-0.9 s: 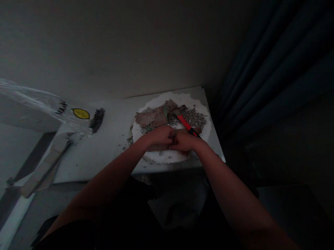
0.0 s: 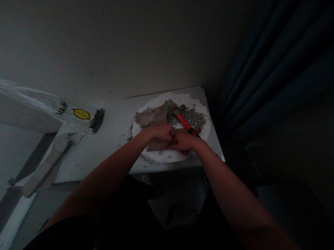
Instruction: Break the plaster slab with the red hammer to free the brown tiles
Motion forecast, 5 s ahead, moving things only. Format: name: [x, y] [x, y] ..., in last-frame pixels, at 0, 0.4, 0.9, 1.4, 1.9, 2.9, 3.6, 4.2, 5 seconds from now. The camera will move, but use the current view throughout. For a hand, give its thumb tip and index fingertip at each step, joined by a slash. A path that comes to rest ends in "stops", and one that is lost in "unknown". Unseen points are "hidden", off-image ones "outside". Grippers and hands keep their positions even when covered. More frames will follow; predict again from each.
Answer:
left hand: [170, 140]/[169, 140] [170, 139]/[170, 139] [169, 139]/[168, 139] [169, 139]/[168, 140] [169, 139]/[170, 139] [169, 140]/[170, 139] [169, 138]/[169, 139] [168, 143]/[170, 137] [169, 147]/[167, 137]
right hand: [170, 148]/[178, 152] [170, 149]/[178, 152] [170, 149]/[178, 153] [170, 149]/[178, 153] [170, 148]/[179, 153] [170, 149]/[178, 153] [170, 149]/[179, 153] [170, 142]/[172, 142] [171, 140]/[171, 139]

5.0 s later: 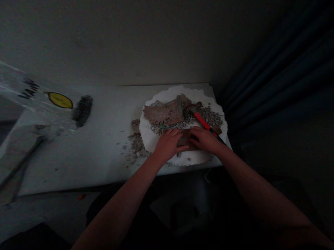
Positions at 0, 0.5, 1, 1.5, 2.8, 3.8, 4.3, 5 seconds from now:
left hand: [188, 148]/[184, 136] [188, 147]/[183, 139] [188, 148]/[183, 140] [188, 148]/[183, 139] [186, 148]/[183, 139] [186, 148]/[183, 139] [167, 129]/[172, 122] [179, 150]/[179, 139]
right hand: [191, 140]/[190, 139] [191, 139]/[190, 139] [190, 139]/[190, 139] [190, 139]/[190, 139] [192, 139]/[192, 142] [191, 138]/[190, 139] [162, 177]/[162, 177] [190, 138]/[190, 138]

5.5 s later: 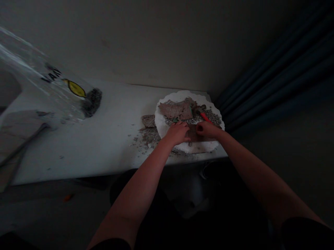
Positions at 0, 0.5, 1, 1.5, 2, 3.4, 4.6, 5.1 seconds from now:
left hand: [189, 140]/[189, 132] [190, 139]/[189, 132] [190, 139]/[188, 132] [189, 139]/[189, 131] [189, 139]/[189, 132] [191, 139]/[189, 132] [195, 130]/[192, 132] [195, 130]/[192, 131]
right hand: [198, 132]/[197, 132] [197, 133]/[197, 133] [198, 133]/[197, 133] [198, 133]/[199, 134] [198, 131]/[198, 131] [196, 134]/[198, 131] [202, 138]/[199, 129] [202, 137]/[199, 131]

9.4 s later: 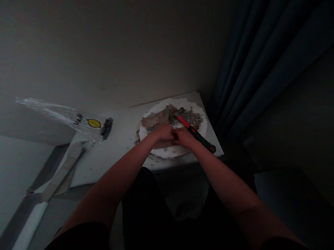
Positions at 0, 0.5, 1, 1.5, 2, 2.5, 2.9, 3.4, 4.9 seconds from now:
right hand: [176, 141]/[173, 133] [176, 141]/[172, 133] [176, 142]/[173, 133] [175, 141]/[173, 133] [175, 141]/[173, 133] [175, 142]/[173, 132] [175, 142]/[172, 132] [175, 141]/[173, 133] [173, 145]/[173, 144]

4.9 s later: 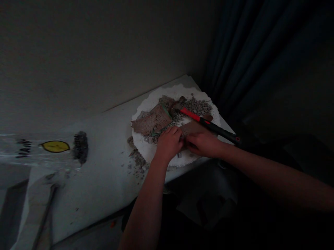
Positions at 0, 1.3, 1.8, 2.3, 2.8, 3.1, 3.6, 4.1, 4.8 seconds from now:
small thin metal pick: [184, 142] [169, 133] [168, 131] [165, 131] [164, 131] [163, 133] [153, 174] stops
left hand: [181, 139]/[182, 137] [175, 151]/[171, 128] [175, 153]/[171, 130] [173, 155]/[170, 130] [172, 156]/[169, 128] [172, 155]/[170, 129] [157, 137]/[156, 123] [166, 151]/[167, 142] [168, 150]/[167, 141]
right hand: [188, 146]/[187, 145] [176, 140]/[176, 141] [178, 140]/[177, 140] [178, 140]/[177, 141] [178, 141]/[175, 140] [176, 139]/[175, 139] [165, 185]/[162, 182] [177, 138]/[177, 137] [178, 140]/[178, 140]

